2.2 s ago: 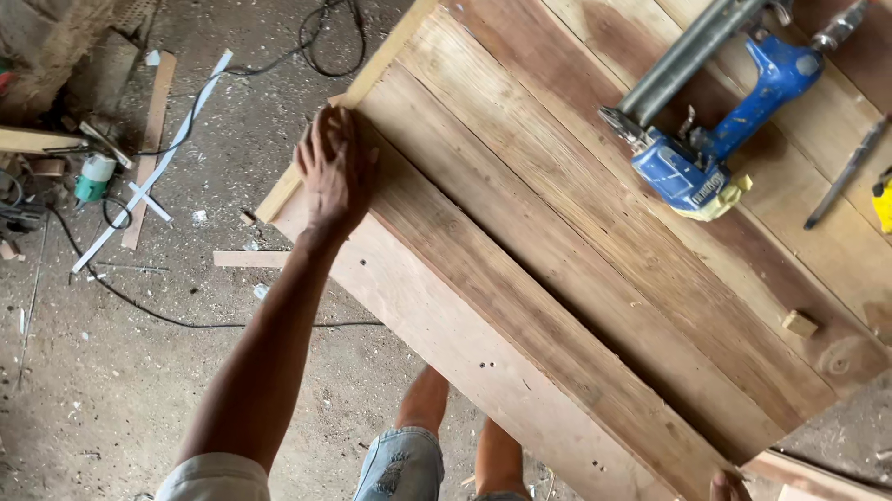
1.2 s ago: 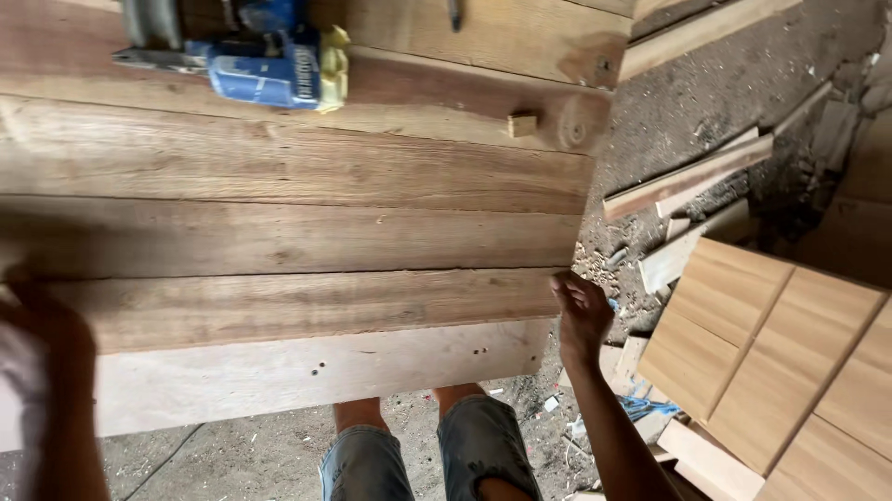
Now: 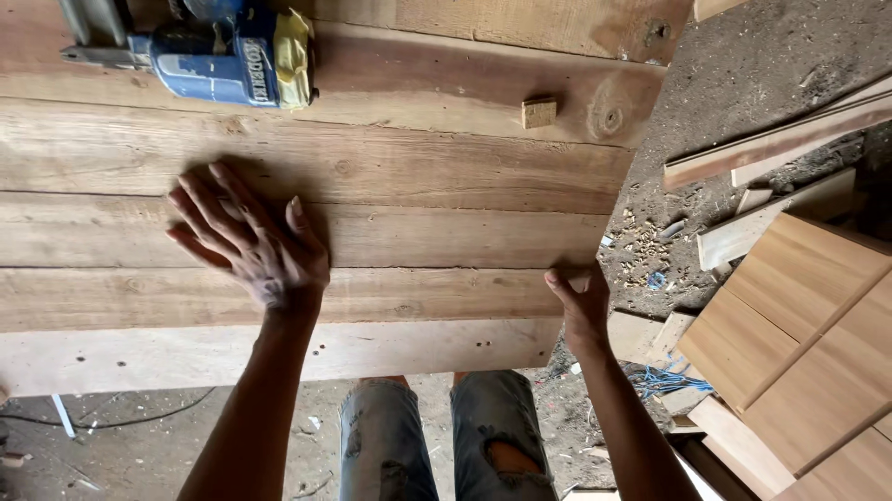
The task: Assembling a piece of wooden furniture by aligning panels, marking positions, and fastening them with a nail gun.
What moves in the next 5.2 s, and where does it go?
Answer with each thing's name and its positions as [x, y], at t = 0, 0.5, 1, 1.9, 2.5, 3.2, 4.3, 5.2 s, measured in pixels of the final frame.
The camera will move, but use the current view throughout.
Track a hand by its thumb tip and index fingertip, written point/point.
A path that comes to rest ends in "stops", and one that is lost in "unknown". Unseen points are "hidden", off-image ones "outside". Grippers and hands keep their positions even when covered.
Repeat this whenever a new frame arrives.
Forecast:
long wooden plank: [230, 296] [274, 316] [255, 293] stops
left hand: [292, 199]/[212, 169] [412, 186]/[336, 152] [399, 173]/[333, 157] [138, 222]/[114, 181] outside outside outside outside
right hand: [547, 271]/[560, 264] [530, 281]/[557, 258] [527, 247]/[589, 215] [265, 269]/[265, 236] [81, 279]/[110, 226] outside outside outside

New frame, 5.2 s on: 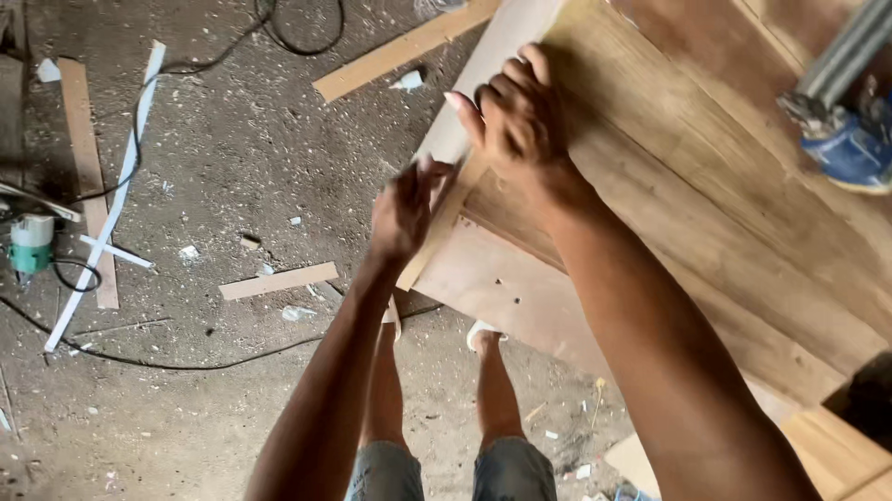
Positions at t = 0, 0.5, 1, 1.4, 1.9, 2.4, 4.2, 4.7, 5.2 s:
small wooden block: outside outside outside outside outside outside outside [856, 222] [848, 225]
left hand: [432, 165]/[450, 172] [473, 188]/[442, 155] [481, 181]/[464, 147] [478, 185]/[492, 181] [483, 120]/[467, 143] [489, 117]/[478, 140] unknown
right hand: [448, 89]/[486, 108] [451, 92]/[488, 115] [452, 91]/[490, 107] [501, 109]/[541, 54] [599, 90]/[598, 54] [654, 202]/[685, 160] outside [870, 234]/[885, 208] [714, 289]/[749, 274]

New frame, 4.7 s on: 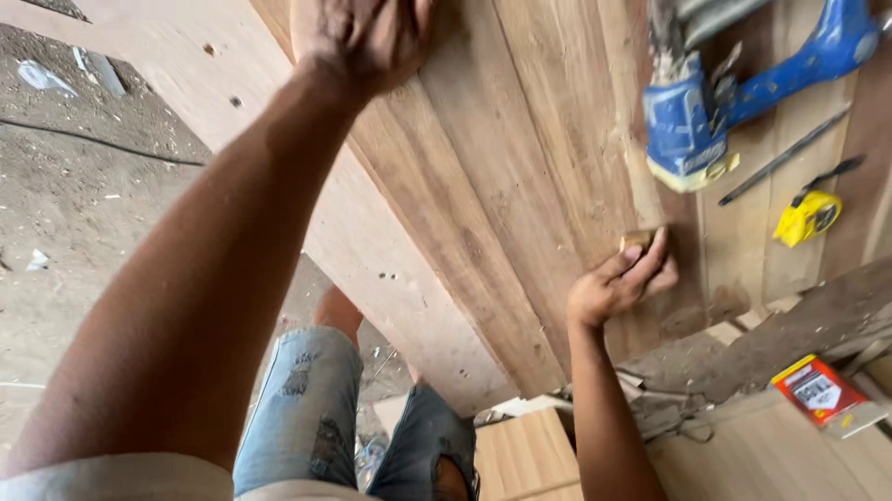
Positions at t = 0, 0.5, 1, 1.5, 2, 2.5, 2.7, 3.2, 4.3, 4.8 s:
small wooden block: [638, 241] [632, 243] [632, 243] [516, 233] [478, 218] stops
gray pen: [785, 154] [785, 154] [785, 154] [785, 154] [785, 154] [785, 154] [785, 154] [749, 172] [515, 203] [477, 192]
left hand: outside/[403, 24] [417, 36]/outside [479, 255]/[447, 220] [463, 260]/[443, 233] [463, 268]/[458, 229] [475, 250]/[470, 223] [468, 248]/[464, 226] stops
right hand: [640, 251]/[665, 232] [485, 247]/[523, 245] [560, 245]/[578, 231] [500, 252]/[527, 222] [477, 237]/[484, 216] [538, 232]/[545, 212] [715, 229]/[730, 206] [736, 171]/[730, 179] [570, 180]/[509, 192] [533, 236]/[504, 184]

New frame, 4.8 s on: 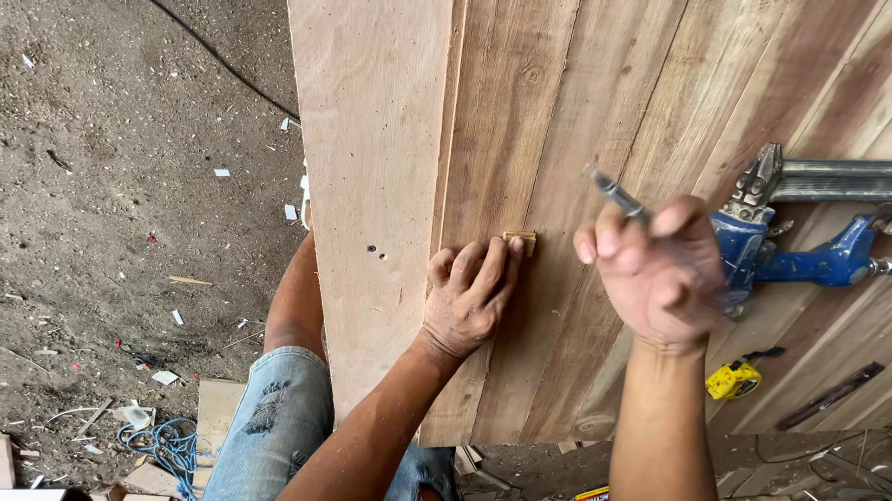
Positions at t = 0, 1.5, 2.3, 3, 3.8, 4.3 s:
small wooden block: [520, 244] [514, 232] [522, 240] [492, 235] [487, 237] [478, 233]
gray pen: [644, 220] [598, 226] [611, 304] [509, 304] [583, 317] [564, 210]
left hand: [507, 262]/[518, 241] [508, 267]/[521, 253] [501, 271]/[520, 244] [473, 271]/[485, 237] stops
right hand: [670, 297]/[664, 228] [519, 223]/[521, 220] [613, 260]/[610, 242] [495, 246]/[512, 242] [572, 260]/[521, 226] [490, 224]/[491, 213]

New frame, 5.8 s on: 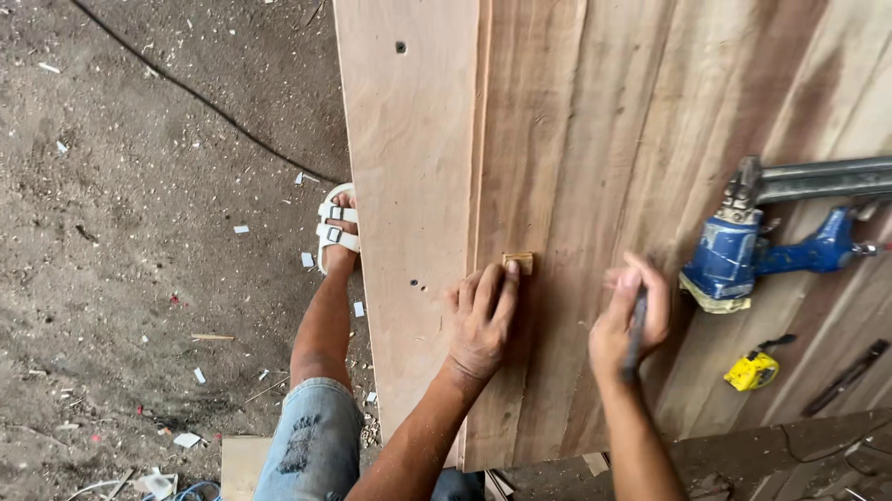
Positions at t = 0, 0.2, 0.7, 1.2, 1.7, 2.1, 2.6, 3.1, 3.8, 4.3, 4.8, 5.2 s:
gray pen: [636, 328] [627, 328] [644, 338] [699, 374] [692, 361] [687, 357] [680, 351] [679, 349] [691, 356] stops
left hand: [509, 291]/[516, 267] [543, 285]/[513, 262] [539, 334]/[528, 319] [566, 377]/[569, 357] [597, 373]/[597, 354] [653, 388]/[644, 376] [666, 390]/[650, 370] [671, 391]/[655, 373] [649, 381]/[638, 366] [633, 372]/[635, 364] stops
right hand: [636, 276]/[633, 253] [618, 303]/[646, 288] [640, 319]/[665, 301] [698, 359]/[739, 343] [682, 353]/[729, 333] [671, 350]/[718, 327] [671, 347]/[705, 319] [671, 348]/[702, 318] [686, 354]/[714, 323] stops

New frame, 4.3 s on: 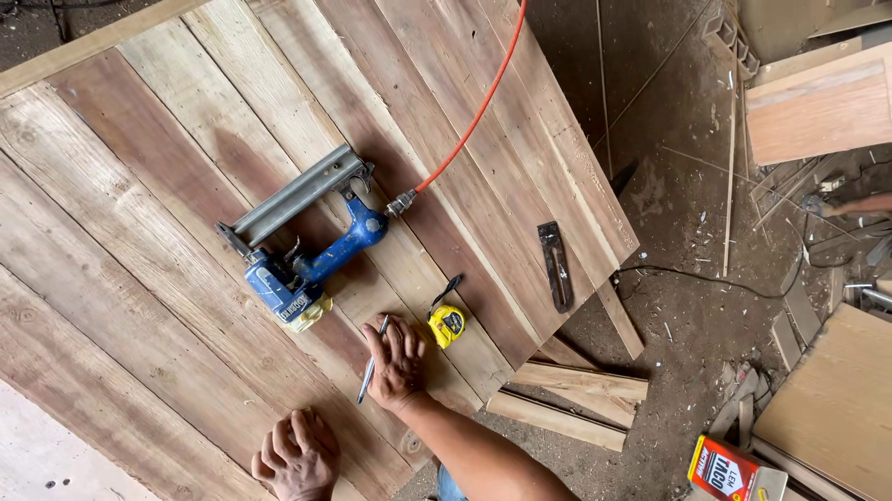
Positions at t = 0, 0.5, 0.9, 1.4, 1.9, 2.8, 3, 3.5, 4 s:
left hand: [311, 415]/[295, 412] [312, 416]/[296, 412] [314, 416]/[297, 412] [314, 414]/[297, 412] [313, 416]/[296, 411] [329, 416]/[311, 410] [329, 415]/[313, 410] [330, 418]/[314, 412] [317, 421]/[302, 416]

